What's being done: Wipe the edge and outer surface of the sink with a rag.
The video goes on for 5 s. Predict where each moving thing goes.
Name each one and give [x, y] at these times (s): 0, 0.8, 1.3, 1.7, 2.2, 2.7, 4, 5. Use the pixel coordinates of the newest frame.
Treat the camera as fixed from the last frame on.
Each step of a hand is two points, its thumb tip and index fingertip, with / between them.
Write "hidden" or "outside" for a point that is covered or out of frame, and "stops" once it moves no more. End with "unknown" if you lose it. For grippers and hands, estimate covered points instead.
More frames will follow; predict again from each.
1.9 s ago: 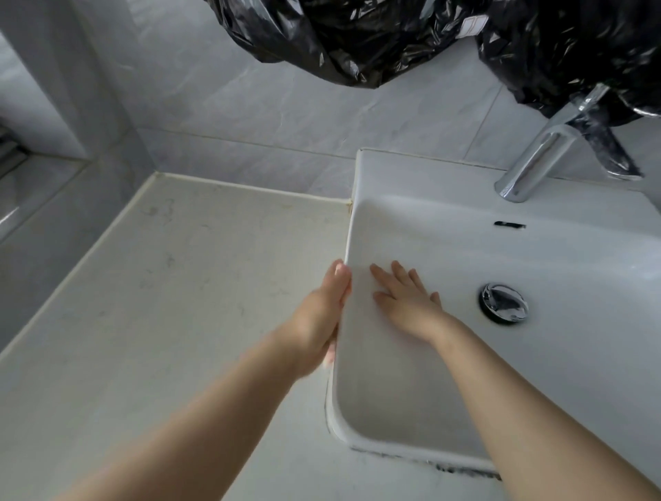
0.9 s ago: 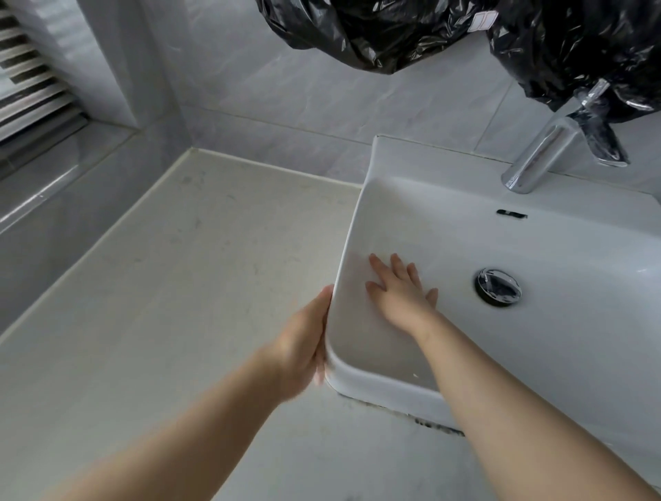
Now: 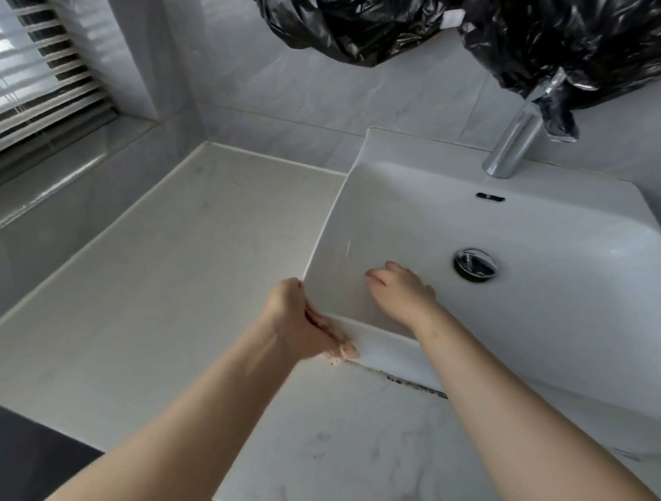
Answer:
pink patterned rag: [335, 346] [313, 332] [332, 347] [356, 353] [400, 366] [335, 346] [436, 355] [555, 410]
left hand: [311, 302]/[320, 293] [263, 284]/[341, 314] [325, 311]/[330, 303] [324, 309]/[334, 304] [316, 301]/[335, 306] [318, 304]/[335, 307] [381, 328]/[364, 340] [434, 341]/[418, 350]
right hand: [368, 274]/[361, 275] [320, 353]/[312, 327] [352, 347]/[371, 360] [399, 359]/[403, 359] [386, 347]/[391, 345] [352, 337]/[354, 335] [448, 342]/[449, 350] [586, 419]/[568, 405]

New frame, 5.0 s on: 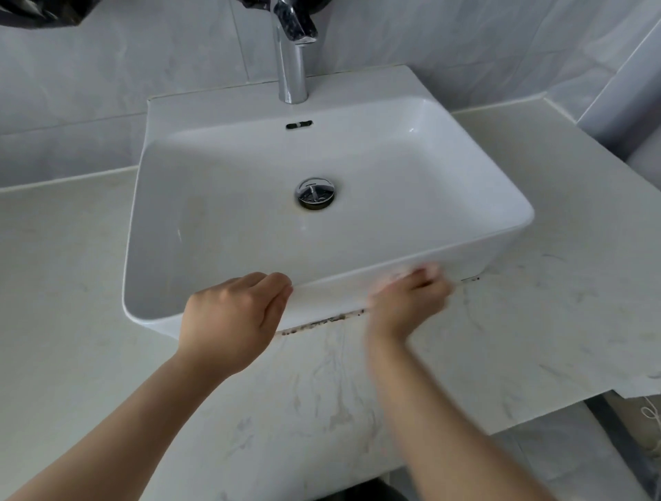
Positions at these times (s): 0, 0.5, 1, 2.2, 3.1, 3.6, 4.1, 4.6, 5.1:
pink patterned rag: [403, 279] [422, 280] [399, 285] [367, 310] [516, 241] [460, 142] [454, 118] [422, 99] [430, 102]
left hand: [280, 283]/[280, 297] [279, 285]/[278, 298] [241, 286]/[226, 313] [345, 253]/[330, 269] [476, 222]/[478, 233] [440, 165]/[409, 146] [446, 153]/[409, 145] stops
right hand: [424, 272]/[407, 270] [447, 276]/[427, 273] [420, 270]/[417, 268] [400, 284]/[407, 283] [505, 181]/[474, 182] [470, 121]/[438, 122] [460, 104]/[425, 113] [431, 69]/[398, 87] [435, 92]/[403, 104]

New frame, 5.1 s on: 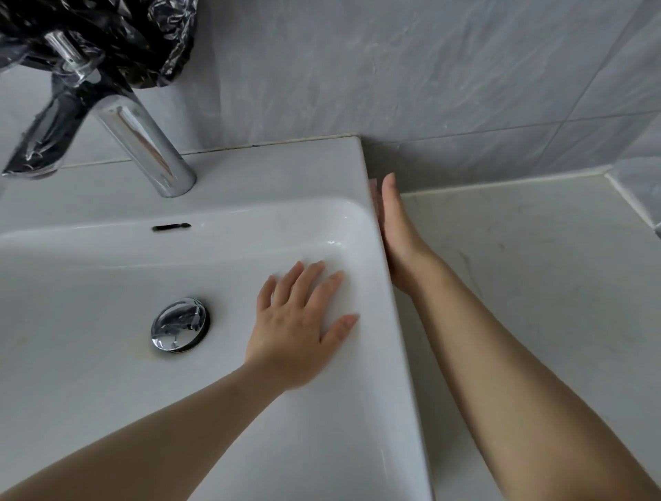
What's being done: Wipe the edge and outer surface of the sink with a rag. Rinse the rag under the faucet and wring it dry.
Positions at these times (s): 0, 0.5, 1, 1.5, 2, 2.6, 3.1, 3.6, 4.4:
pink patterned rag: [376, 201] [387, 250] [394, 265] [416, 378] [395, 303] [314, 185] [144, 310] [98, 268] [167, 310]
chrome faucet lever handle: [62, 46] [62, 46] [62, 46] [62, 46] [62, 46] [62, 46] [62, 46] [29, 27] outside
left hand: [352, 313]/[337, 266] [353, 310]/[335, 268] [348, 313]/[335, 266] [350, 318]/[334, 266] [341, 313]/[331, 270] [288, 282]/[303, 273] [115, 257]/[105, 261] [91, 216]/[81, 222] [151, 267]/[166, 255]
right hand: [383, 189]/[336, 201] [398, 254]/[347, 248] [406, 263]/[367, 245] [456, 436]/[377, 336] [364, 343]/[346, 321] [339, 220]/[297, 190] [116, 207]/[128, 218] outside/[9, 49] [169, 247]/[151, 261]

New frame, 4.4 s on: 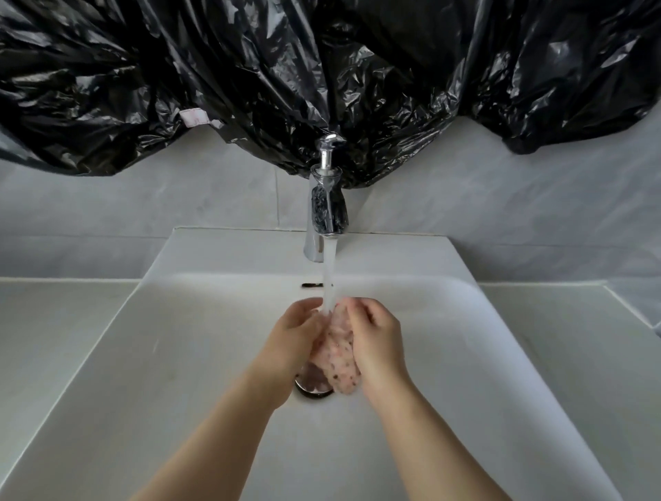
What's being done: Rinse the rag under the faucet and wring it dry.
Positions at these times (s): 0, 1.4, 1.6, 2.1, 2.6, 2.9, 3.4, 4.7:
pink patterned rag: [337, 351] [336, 378] [327, 363] [306, 332] [332, 334] [346, 335] [320, 342] [316, 333]
left hand: [326, 313]/[331, 305] [322, 295]/[335, 333] [302, 279]/[318, 316] [307, 309]/[306, 316] [317, 303]/[338, 318] [353, 321]/[345, 312] [327, 311]/[321, 282] [336, 338]/[325, 314]
right hand: [347, 298]/[338, 307] [313, 288]/[316, 309] [269, 308]/[292, 331] [319, 299]/[318, 303] [330, 294]/[311, 313] [350, 287]/[333, 306] [332, 299]/[333, 300] [323, 296]/[331, 304]

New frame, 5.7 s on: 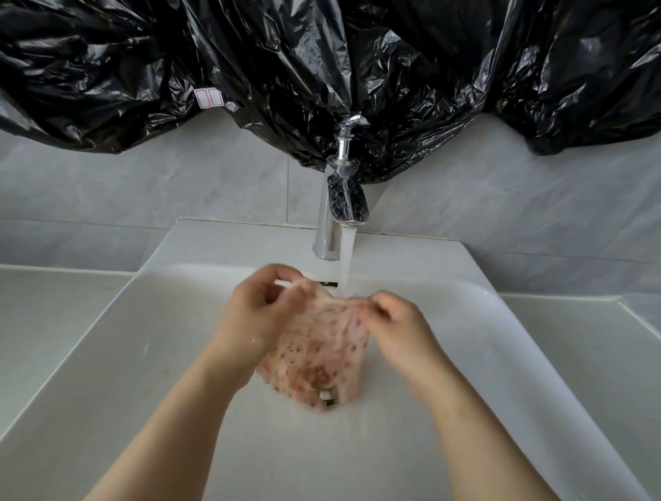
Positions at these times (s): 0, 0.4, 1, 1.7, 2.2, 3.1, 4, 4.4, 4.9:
pink patterned rag: [318, 346] [342, 359] [326, 359] [343, 349] [309, 313] [307, 313] [320, 315] [325, 352] [300, 396]
left hand: [323, 299]/[316, 302] [296, 290]/[318, 295] [324, 314]/[330, 323] [348, 318]/[358, 330] [299, 289]/[304, 294] [321, 300]/[334, 312] [322, 285]/[336, 295] [320, 302]/[331, 336] [206, 335]/[211, 315]
right hand: [358, 296]/[366, 319] [336, 324]/[333, 334] [294, 320]/[301, 310] [361, 274]/[354, 306] [314, 289]/[308, 284] [285, 309]/[296, 313] [323, 294]/[319, 290] [323, 301]/[317, 320] [316, 319]/[312, 322]

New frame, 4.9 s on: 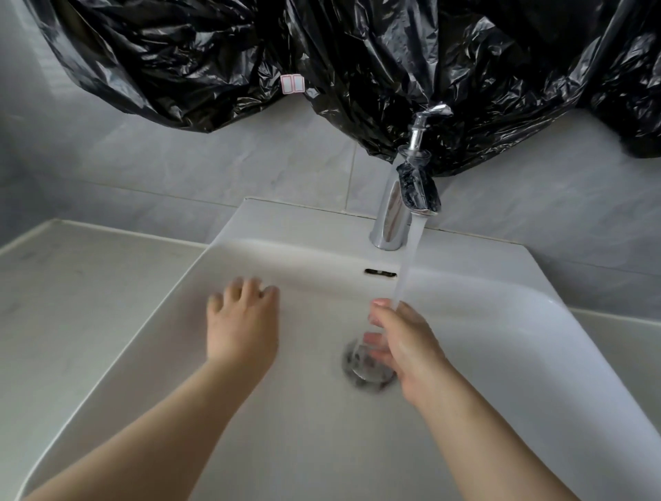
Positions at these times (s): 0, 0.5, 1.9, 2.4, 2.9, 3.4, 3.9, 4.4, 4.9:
pink patterned rag: [351, 374] [325, 409] [382, 322] [393, 310] [381, 297] [394, 303] [383, 335] [367, 317] hidden
chrome faucet lever handle: [427, 118] [427, 118] [427, 118] [427, 118] [420, 150] stops
left hand: [267, 305]/[272, 289] [345, 366]/[326, 365] [361, 282]/[369, 299] [398, 285]/[400, 295] [385, 284]/[382, 286] [377, 276]/[405, 306] [397, 294]/[396, 315] [359, 337]/[372, 333] [362, 349]/[368, 352]
right hand: [371, 305]/[367, 307] [366, 312]/[365, 314] [405, 288]/[415, 284] [437, 272]/[431, 254] [442, 188]/[439, 156] [379, 277]/[378, 298] [394, 285]/[379, 306] [383, 342]/[353, 292] [397, 352]/[394, 345]

